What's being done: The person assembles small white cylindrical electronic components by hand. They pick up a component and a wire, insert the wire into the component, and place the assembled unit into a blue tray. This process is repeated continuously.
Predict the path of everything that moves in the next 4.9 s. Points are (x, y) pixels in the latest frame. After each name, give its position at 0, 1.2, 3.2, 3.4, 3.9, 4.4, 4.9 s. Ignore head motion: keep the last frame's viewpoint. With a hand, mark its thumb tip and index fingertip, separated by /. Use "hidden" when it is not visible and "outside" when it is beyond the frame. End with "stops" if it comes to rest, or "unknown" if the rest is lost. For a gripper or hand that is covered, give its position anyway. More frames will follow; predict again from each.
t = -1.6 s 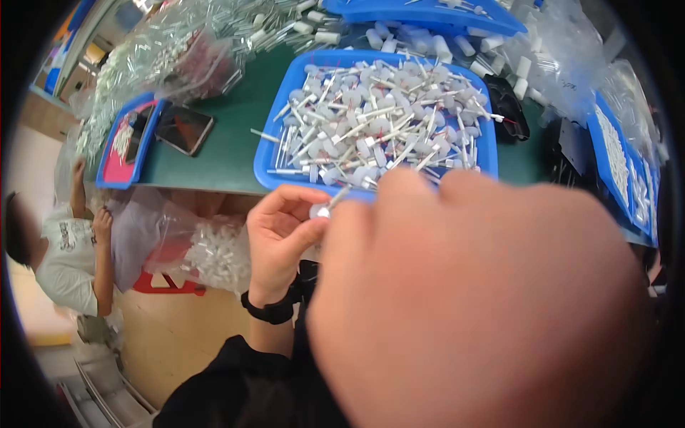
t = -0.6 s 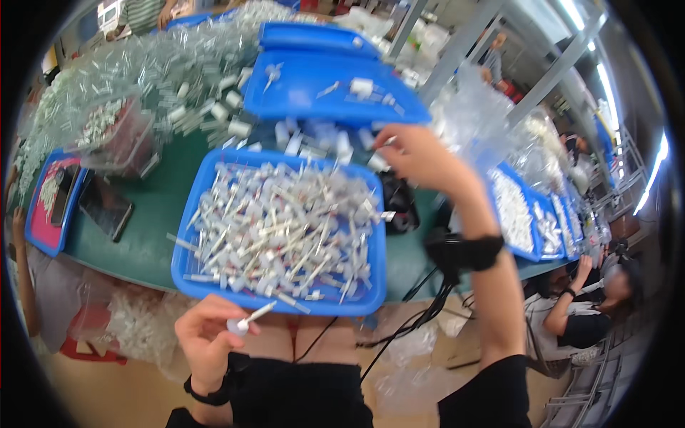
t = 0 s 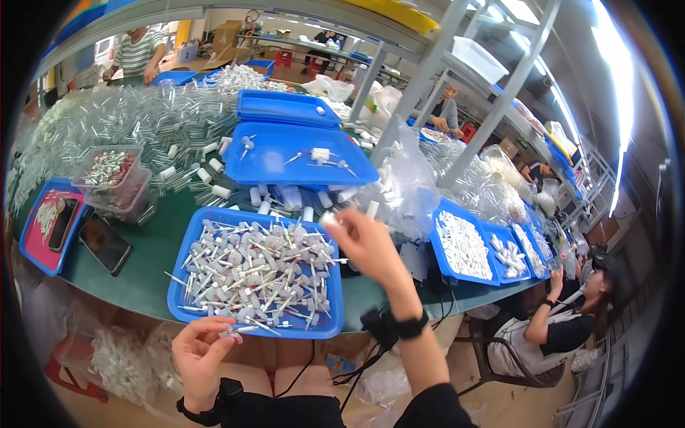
white stem with grey disc and red wire: (233, 332) (295, 348) (307, 343) (336, 337) (341, 333) (352, 354) (333, 349)
white cylindrical sleeve: (330, 220) (346, 351) (394, 425) (397, 416) (399, 404) (389, 391) (374, 384)
left hand: (231, 341)/(225, 326) (293, 354)/(284, 332) (297, 328)/(311, 321) (325, 315)/(341, 320) (333, 317)/(344, 317) (338, 344)/(347, 335) (319, 342)/(323, 333)
right hand: (331, 229)/(336, 227) (347, 359)/(340, 341) (396, 418)/(391, 410) (404, 410)/(394, 402) (408, 399)/(397, 397) (384, 397)/(382, 378) (368, 391)/(370, 370)

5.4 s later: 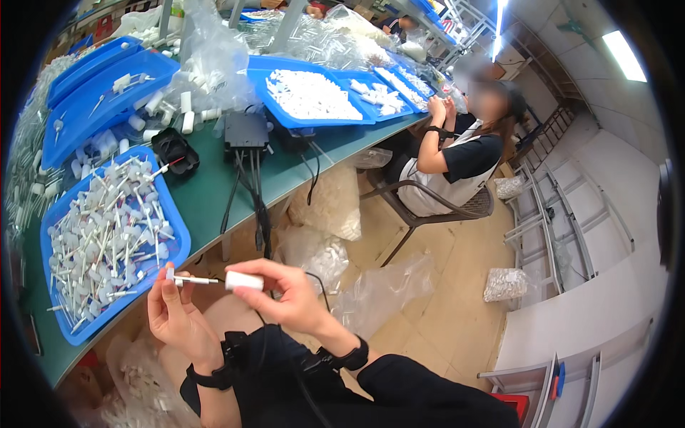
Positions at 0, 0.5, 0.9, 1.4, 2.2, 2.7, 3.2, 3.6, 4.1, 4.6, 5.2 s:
white stem with grey disc and red wire: (180, 278) (192, 284) (191, 290) (200, 288) (275, 326) (269, 321) (231, 316) (245, 318) (248, 313) (251, 320) (239, 321)
white cylindrical sleeve: (244, 281) (242, 277) (237, 286) (236, 286) (282, 339) (285, 329) (250, 329) (263, 327) (269, 316) (269, 321) (256, 320)
left hand: (164, 284)/(165, 272) (175, 288)/(176, 273) (180, 301)/(176, 288) (199, 299)/(191, 287) (268, 330)/(265, 324) (268, 324)/(265, 319) (228, 315)/(228, 309) (238, 320)/(239, 316) (244, 314)/(244, 311) (245, 320)/(244, 314) (243, 343)/(240, 328)
right hand: (240, 293)/(231, 270) (239, 285)/(225, 268) (234, 297)/(218, 275) (234, 295)/(232, 267) (276, 331)/(275, 318) (291, 318)/(288, 311) (252, 329)/(250, 320) (260, 332)/(258, 319) (266, 319)/(262, 305) (267, 325)/(263, 311) (254, 336)/(250, 324)

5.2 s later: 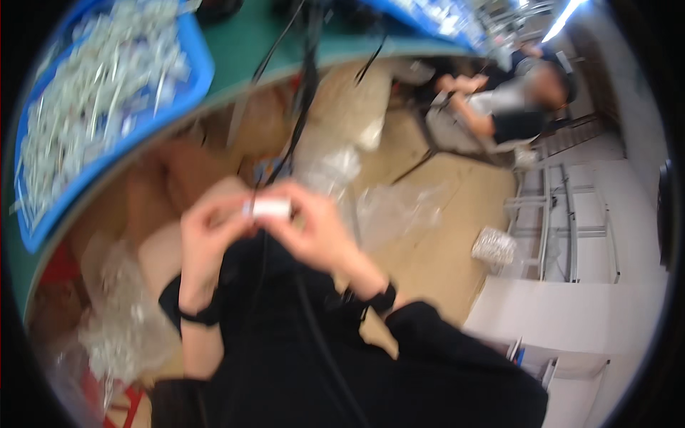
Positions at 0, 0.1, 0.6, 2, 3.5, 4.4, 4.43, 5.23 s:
white stem with grey disc and red wire: (248, 209) (241, 215) (209, 235) hidden hidden hidden hidden hidden
white cylindrical sleeve: (272, 209) (264, 214) (234, 231) (80, 345) hidden hidden hidden hidden
red plastic stool: hidden hidden hidden (275, 240) (275, 240) (260, 249) (261, 247) (269, 230)
left hand: (249, 238)/(248, 218) (243, 237)/(244, 220) (214, 243)/(214, 224) (71, 375)/(52, 322) unknown
right hand: (267, 229)/(264, 213) (262, 230)/(259, 213) (418, 189)/(398, 167) (378, 163)/(372, 159) (355, 232)/(349, 233) (292, 221)/(290, 225) (289, 214)/(286, 218) (271, 253)/(263, 262)

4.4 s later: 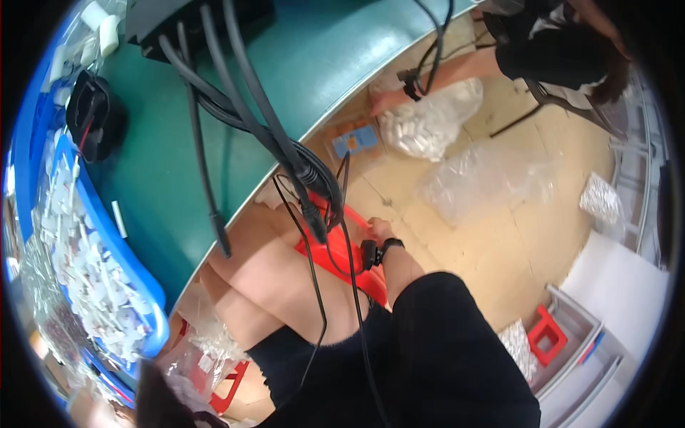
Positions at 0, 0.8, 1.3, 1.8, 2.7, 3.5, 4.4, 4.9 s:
white stem with grey disc and red wire: hidden hidden hidden (180, 412) (165, 389) (127, 362) (138, 370) (144, 374)
white cylindrical sleeve: hidden hidden hidden (180, 407) (167, 377) (129, 360) (150, 365) (151, 380)
red plastic stool: (340, 248) (346, 232) hidden hidden hidden hidden hidden hidden
left hand: (170, 417)/(156, 400) (254, 276)/(239, 263) (221, 376)/(205, 363) (189, 416)/(166, 404) (172, 391)/(156, 379) (137, 369)/(116, 354) (160, 367)/(139, 358) (155, 375)/(132, 372)
right hand: (373, 191)/(370, 195) (354, 248)/(349, 252) (377, 220)/(378, 221) (376, 392)/(371, 327) unknown

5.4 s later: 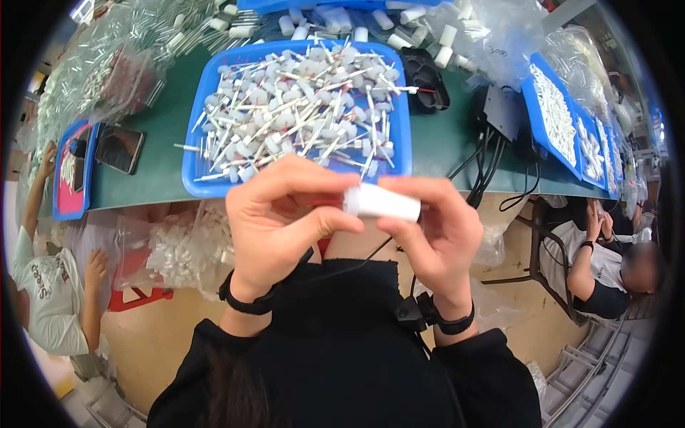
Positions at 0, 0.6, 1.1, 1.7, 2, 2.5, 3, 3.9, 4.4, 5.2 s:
white stem with grey disc and red wire: (352, 200) (343, 200) (318, 203) (287, 199) (295, 212) (293, 199) (359, 198) (369, 242) (363, 236) (353, 256)
white cylindrical sleeve: (389, 203) (375, 204) (348, 201) (319, 197) (321, 212) (317, 193) (396, 197) (396, 249) (390, 241) (382, 261)
clear tube: hidden hidden hidden hidden hidden (447, 121) (445, 208) (424, 250) (398, 242) (388, 262)
left hand: (352, 216)/(349, 182) (342, 217)/(344, 184) (326, 219)/(322, 187) (306, 216)/(291, 189) (311, 223)/(308, 197) (305, 209)/(302, 184) (375, 214)/(376, 187) (375, 248)/(385, 229) (360, 251)/(365, 224) (348, 268)/(351, 250)
right hand: (380, 221)/(389, 186) (373, 221)/(378, 184) (360, 213)/(358, 173) (405, 36)/(412, 30) (402, 28)/(416, 16) (444, 126)/(435, 114) (436, 227)/(437, 196) (413, 252)/(417, 225) (385, 255)/(388, 222) (377, 269)/(373, 258)

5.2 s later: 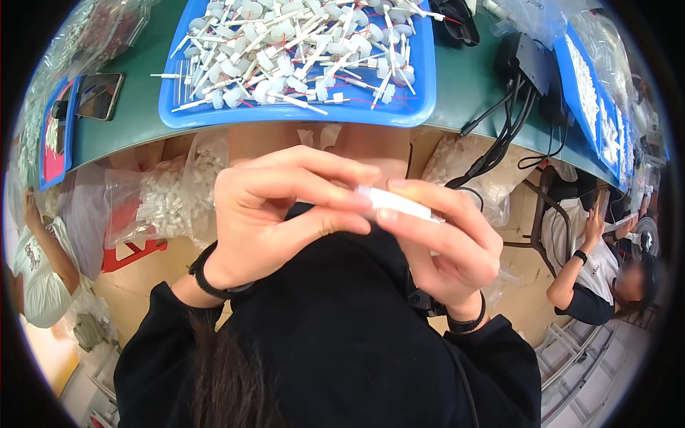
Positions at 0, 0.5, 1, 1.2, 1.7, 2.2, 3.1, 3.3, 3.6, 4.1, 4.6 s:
white stem with grey disc and red wire: (364, 198) (349, 238) (341, 218) (341, 208) (338, 208) (336, 238) (337, 242) (334, 214) (355, 161) (356, 177) (356, 181)
white cylindrical sleeve: (400, 207) (384, 240) (377, 229) (376, 210) (364, 213) (362, 240) (362, 245) (358, 219) (371, 173) hidden hidden
clear tube: (408, 209) (389, 241) (382, 230) (379, 211) (367, 214) (364, 241) (365, 246) (360, 220) (372, 175) hidden hidden
left hand: (356, 214)/(362, 190) (342, 244)/(352, 216) (340, 238)/(344, 197) (335, 228)/(340, 190) (337, 219)/(340, 191) (331, 249)/(332, 221) (338, 254)/(335, 221) (329, 223)/(332, 193) (336, 190)/(335, 136) (347, 198)/(351, 164) (353, 199)/(350, 174)
right hand: (392, 217)/(391, 203) (370, 247)/(386, 217) (359, 249)/(361, 228) (359, 224)/(373, 188) (355, 219)/(366, 193) (362, 241)/(368, 222) (362, 250)/(368, 226) (352, 226)/(357, 195) (363, 176)/(358, 159) (363, 155)/(346, 207) (363, 147)/(354, 207)

